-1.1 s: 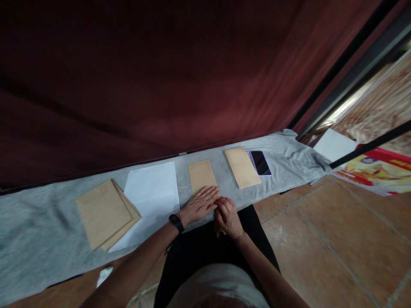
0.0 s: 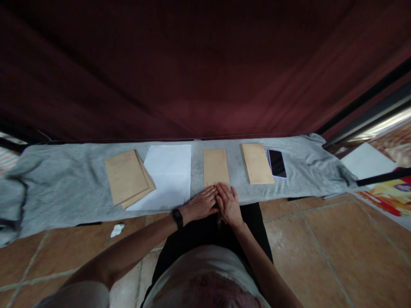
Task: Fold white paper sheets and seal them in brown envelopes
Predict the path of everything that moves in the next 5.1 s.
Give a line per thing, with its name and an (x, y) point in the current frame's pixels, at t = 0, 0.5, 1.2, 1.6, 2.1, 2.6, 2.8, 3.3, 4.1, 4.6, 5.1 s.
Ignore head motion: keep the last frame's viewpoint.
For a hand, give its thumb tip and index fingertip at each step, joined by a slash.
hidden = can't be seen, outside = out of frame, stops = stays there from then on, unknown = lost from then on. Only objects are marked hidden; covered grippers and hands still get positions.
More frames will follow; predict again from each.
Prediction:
left hand: (219, 212)/(222, 196) (215, 210)/(218, 194) (209, 206)/(215, 192) (212, 207)/(214, 192) (219, 195)/(220, 181) (223, 174)/(225, 163) (225, 167)/(225, 158) (223, 180)/(226, 170) (218, 206)/(222, 191) stops
right hand: (218, 199)/(216, 186) (223, 200)/(222, 188) (213, 202)/(212, 188) (224, 200)/(224, 187) (225, 200)/(225, 187) (225, 199)/(224, 187) (225, 199)/(225, 187) (225, 200)/(225, 187) (225, 201)/(223, 190) (229, 192)/(229, 183) (230, 187)/(229, 186)

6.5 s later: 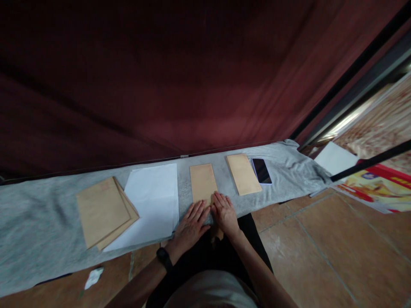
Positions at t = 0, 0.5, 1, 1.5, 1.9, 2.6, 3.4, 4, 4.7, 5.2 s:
brown envelope: (204, 186) (204, 186) (204, 186) (204, 186) (204, 186) (204, 186) (204, 186) (204, 186) (205, 185) (239, 170)
right hand: (213, 207)/(212, 196) (209, 189)/(208, 181) (211, 196)/(210, 186) (217, 218)/(211, 206) (212, 224)/(208, 210) (213, 221)/(211, 207) (215, 220)/(212, 207) (222, 213)/(220, 203) (217, 201)/(218, 201) (252, 187)/(252, 186)

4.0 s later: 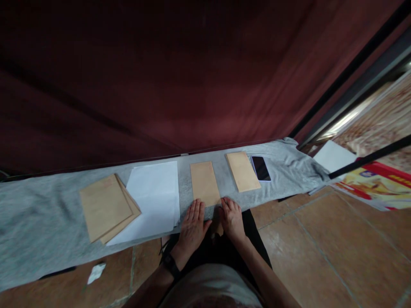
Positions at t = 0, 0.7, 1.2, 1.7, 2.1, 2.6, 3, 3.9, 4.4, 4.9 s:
brown envelope: (205, 184) (205, 182) (238, 167) (243, 172) stops
left hand: (208, 220)/(204, 204) (206, 220)/(204, 203) (207, 221)/(207, 205) (207, 221)/(207, 206) (215, 208)/(217, 195) (236, 190)/(239, 180) (238, 189)/(241, 183) (224, 153)/(224, 149) (226, 153)/(228, 153) (226, 154)/(229, 155)
right hand: (222, 209)/(219, 200) (217, 197)/(217, 198) (251, 183)/(251, 183) (258, 185)/(259, 186) (259, 183)/(261, 185) (259, 182)/(259, 184) (259, 181)/(259, 184) (254, 195)/(249, 194) stops

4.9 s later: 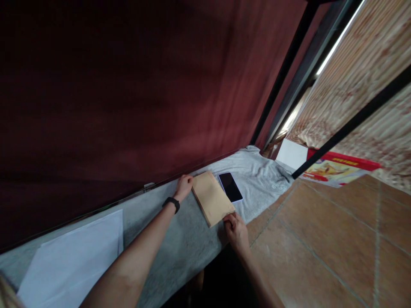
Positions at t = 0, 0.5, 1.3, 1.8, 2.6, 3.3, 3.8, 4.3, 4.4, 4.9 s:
white paper sheet: (76, 269) (76, 269) (76, 269) (76, 269) (74, 298) (97, 280) (166, 242) (166, 240) (166, 238) (160, 241)
left hand: (191, 181)/(195, 180) (193, 193)/(194, 186) (215, 223)/(211, 207) (219, 227)/(212, 209) outside outside/(135, 283) (182, 277)/(189, 251) (174, 278)/(180, 252) (175, 277)/(179, 252) (172, 265)/(169, 244)
right hand: (229, 222)/(223, 223) (230, 223)/(225, 223) (233, 217)/(232, 205) (233, 217)/(234, 204) (194, 250)/(189, 238) (194, 250)/(188, 239) (203, 232)/(200, 227) (197, 232)/(193, 226) (197, 230)/(193, 225) (191, 238)/(185, 229)

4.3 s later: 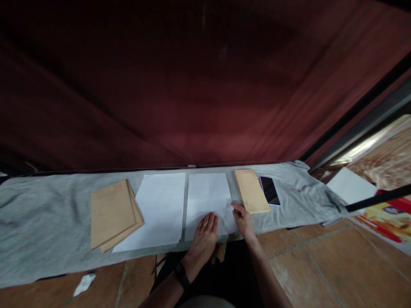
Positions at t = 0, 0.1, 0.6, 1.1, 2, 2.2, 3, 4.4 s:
left hand: (211, 233)/(218, 219) (212, 233)/(217, 218) (214, 222)/(213, 208) (207, 202)/(208, 190) (203, 188)/(204, 178) (203, 187)/(200, 177) (201, 185)/(195, 176) (213, 203)/(211, 191)
right hand: (234, 210)/(231, 205) (234, 209)/(230, 204) (231, 212)/(226, 203) (213, 205)/(211, 194) (206, 186)/(206, 178) (208, 186)/(209, 177) (220, 185)/(225, 178) (216, 192)/(219, 183)

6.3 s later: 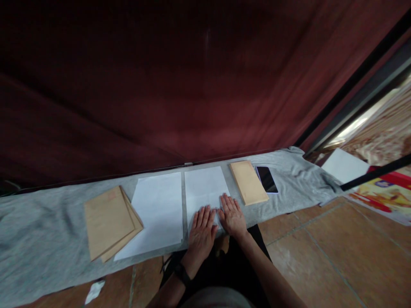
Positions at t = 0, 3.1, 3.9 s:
left hand: (214, 226)/(214, 211) (213, 229)/(215, 213) (212, 230)/(205, 212)
right hand: (220, 211)/(221, 197) (216, 210)/(211, 205) unknown

